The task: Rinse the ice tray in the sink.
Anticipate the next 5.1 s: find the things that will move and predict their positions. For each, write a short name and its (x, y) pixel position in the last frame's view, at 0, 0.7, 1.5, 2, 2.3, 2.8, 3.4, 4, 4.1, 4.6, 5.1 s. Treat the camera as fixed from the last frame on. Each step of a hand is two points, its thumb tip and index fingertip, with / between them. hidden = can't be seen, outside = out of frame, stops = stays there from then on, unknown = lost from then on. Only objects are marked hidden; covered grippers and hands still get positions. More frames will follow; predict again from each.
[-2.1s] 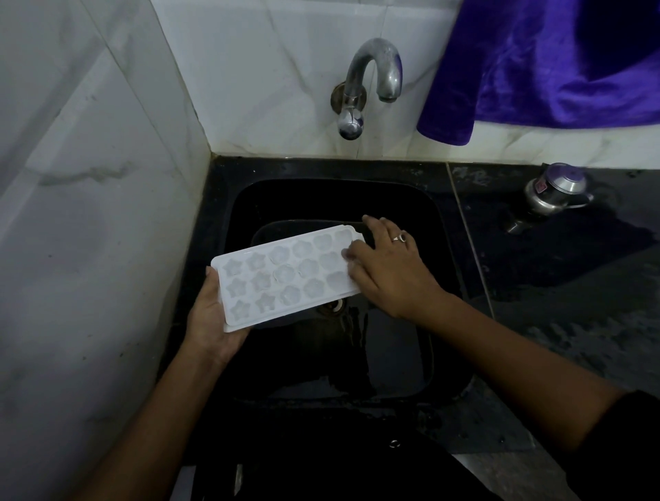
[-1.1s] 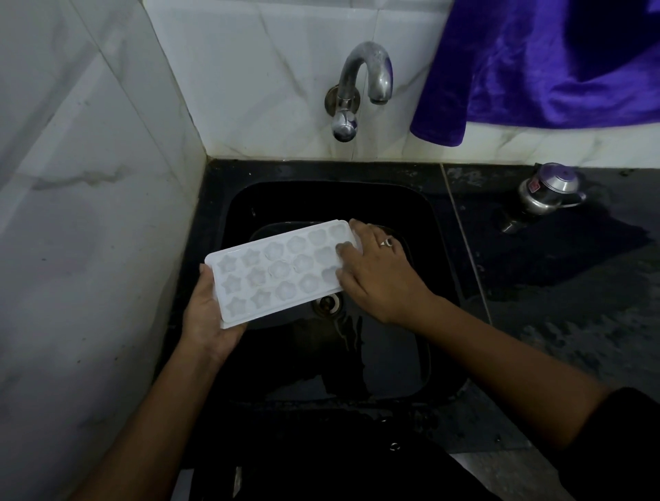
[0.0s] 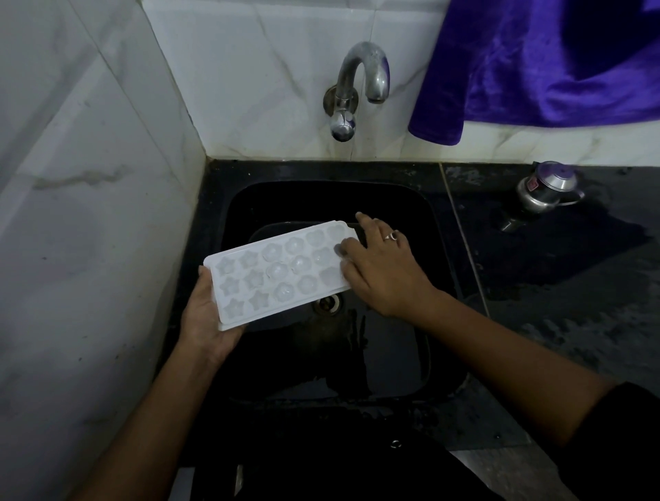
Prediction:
white ice tray: (284, 274) (266, 273) (283, 269) (280, 266) (280, 268) (281, 267) (288, 268) (291, 269) (285, 269) (291, 273) (291, 273)
left hand: (205, 264)/(248, 255) (195, 268)/(235, 257) (202, 264)/(244, 252) (202, 262)/(246, 249) (203, 264)/(246, 252) (202, 265)/(241, 254) (209, 263)/(245, 255) (210, 264)/(250, 253) (206, 265)/(244, 255) (211, 270)/(249, 260) (209, 271)/(248, 261)
right hand: (344, 261)/(343, 247) (349, 284)/(344, 262) (345, 277)/(345, 259) (355, 272)/(349, 255) (355, 274)/(351, 258) (348, 283)/(345, 260) (348, 280)/(351, 266) (350, 279)/(355, 264) (354, 282)/(351, 263) (350, 281)/(352, 266) (338, 287)/(335, 272)

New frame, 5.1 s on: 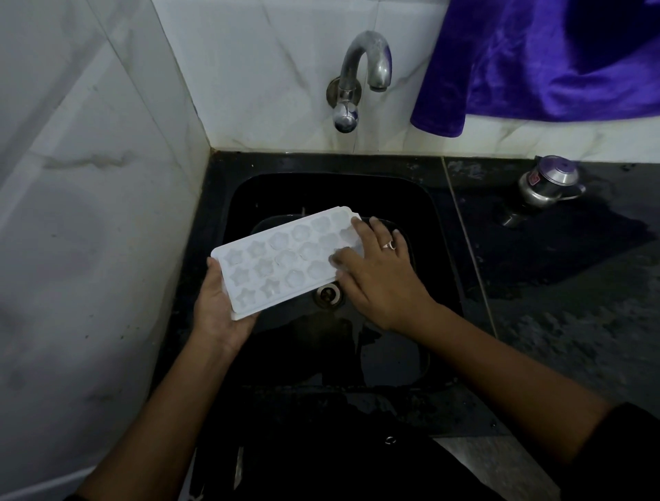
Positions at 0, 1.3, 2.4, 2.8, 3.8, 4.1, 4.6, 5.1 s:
white ice tray: (293, 261) (321, 271) (345, 273) (335, 272) (307, 260) (301, 260) (305, 256) (313, 256)
left hand: (213, 257)/(251, 249) (244, 269)/(278, 263) (268, 277)/(303, 265) (260, 275)/(293, 265) (233, 250)/(275, 243) (227, 248)/(268, 241) (229, 245)/(267, 239) (238, 247)/(278, 239)
right hand: (339, 274)/(336, 260) (372, 290)/(364, 272) (399, 281)/(388, 271) (391, 284)/(378, 269) (358, 271)/(353, 260) (352, 273)/(346, 259) (348, 274)/(346, 258) (352, 267)/(353, 258)

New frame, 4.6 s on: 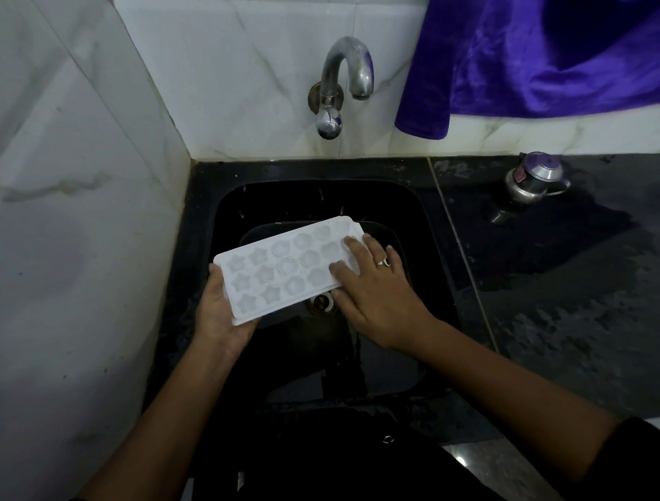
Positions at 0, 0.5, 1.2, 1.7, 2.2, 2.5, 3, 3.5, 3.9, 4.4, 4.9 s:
white ice tray: (295, 269) (303, 268) (298, 268) (310, 264) (308, 263) (311, 263) (304, 264) stops
left hand: (215, 263)/(255, 254) (224, 264)/(266, 253) (222, 261)/(262, 251) (228, 256)/(267, 251) (232, 256)/(268, 251) (233, 257)/(269, 251) (228, 258)/(267, 250) (227, 258)/(265, 251) stops
right hand: (341, 286)/(337, 269) (344, 279)/(345, 268) (348, 284)/(343, 266) (332, 289)/(331, 273) (337, 283)/(334, 269) (339, 281)/(337, 269) (335, 288)/(332, 271) (329, 294)/(328, 275) (333, 288)/(329, 271) (330, 295)/(326, 275) (325, 290)/(326, 274)

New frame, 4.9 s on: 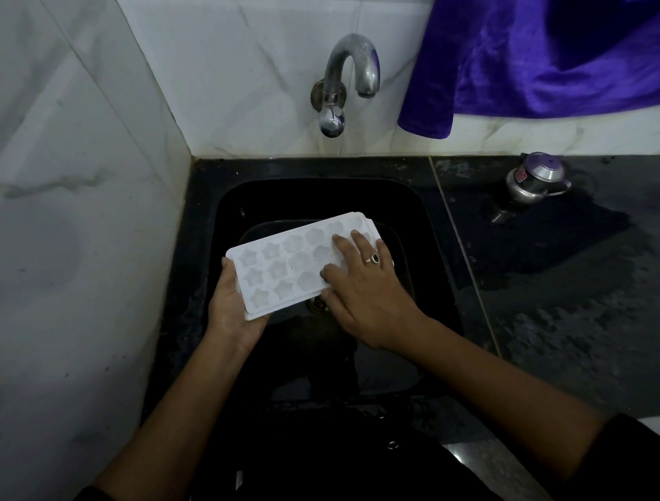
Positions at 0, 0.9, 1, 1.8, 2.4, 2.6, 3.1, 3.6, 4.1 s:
right hand: (328, 289)/(328, 273) (317, 300)/(314, 281) stops

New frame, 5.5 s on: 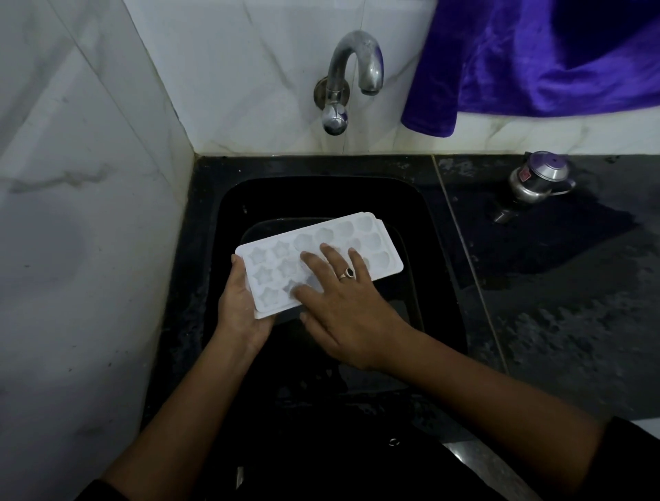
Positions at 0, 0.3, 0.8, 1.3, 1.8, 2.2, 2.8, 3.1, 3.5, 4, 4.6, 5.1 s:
white ice tray: (318, 263) (319, 267) (320, 265) (325, 264) (321, 265) (321, 261) (325, 265) (327, 266) (337, 268) (327, 269) stops
left hand: (237, 256)/(275, 255) (240, 257)/(277, 258) (238, 257)/(276, 257) (239, 255)/(278, 255) (240, 256)/(278, 256) (240, 252)/(283, 252) (249, 251)/(290, 253) (248, 251)/(290, 252) (253, 254)/(296, 258) stops
right hand: (306, 305)/(301, 284) (307, 310)/(299, 286) (305, 312)/(299, 286) (303, 308)/(302, 285) (305, 306)/(302, 285) (291, 311)/(282, 287) (291, 311)/(284, 289) (295, 312)/(284, 288) (292, 316)/(287, 294) (293, 317)/(286, 294) (296, 315)/(288, 294) (297, 325)/(284, 294)

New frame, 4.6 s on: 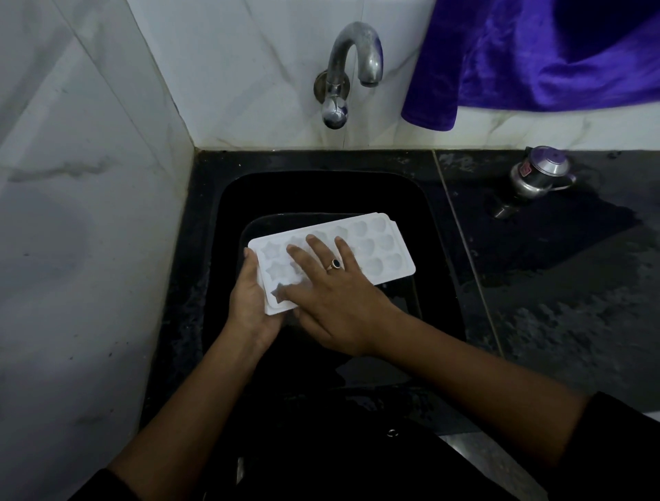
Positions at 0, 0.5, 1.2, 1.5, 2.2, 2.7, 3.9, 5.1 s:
white ice tray: (330, 262) (328, 265) (304, 267) (310, 254) (325, 211) (318, 226) (297, 221) (289, 199)
left hand: (252, 247)/(295, 251) (248, 249)/(294, 253) (223, 249)/(260, 250) (228, 231)/(255, 233) (228, 191)/(269, 193) (246, 221)/(271, 214) (231, 212)/(249, 210) (218, 203)/(247, 195)
right hand: (296, 307)/(287, 287) (296, 318)/(283, 287) (372, 283)/(362, 248) (379, 259)/(374, 246) (404, 181)/(389, 195) (387, 224)/(388, 193) (326, 95)/(331, 111) (356, 163)/(346, 173)

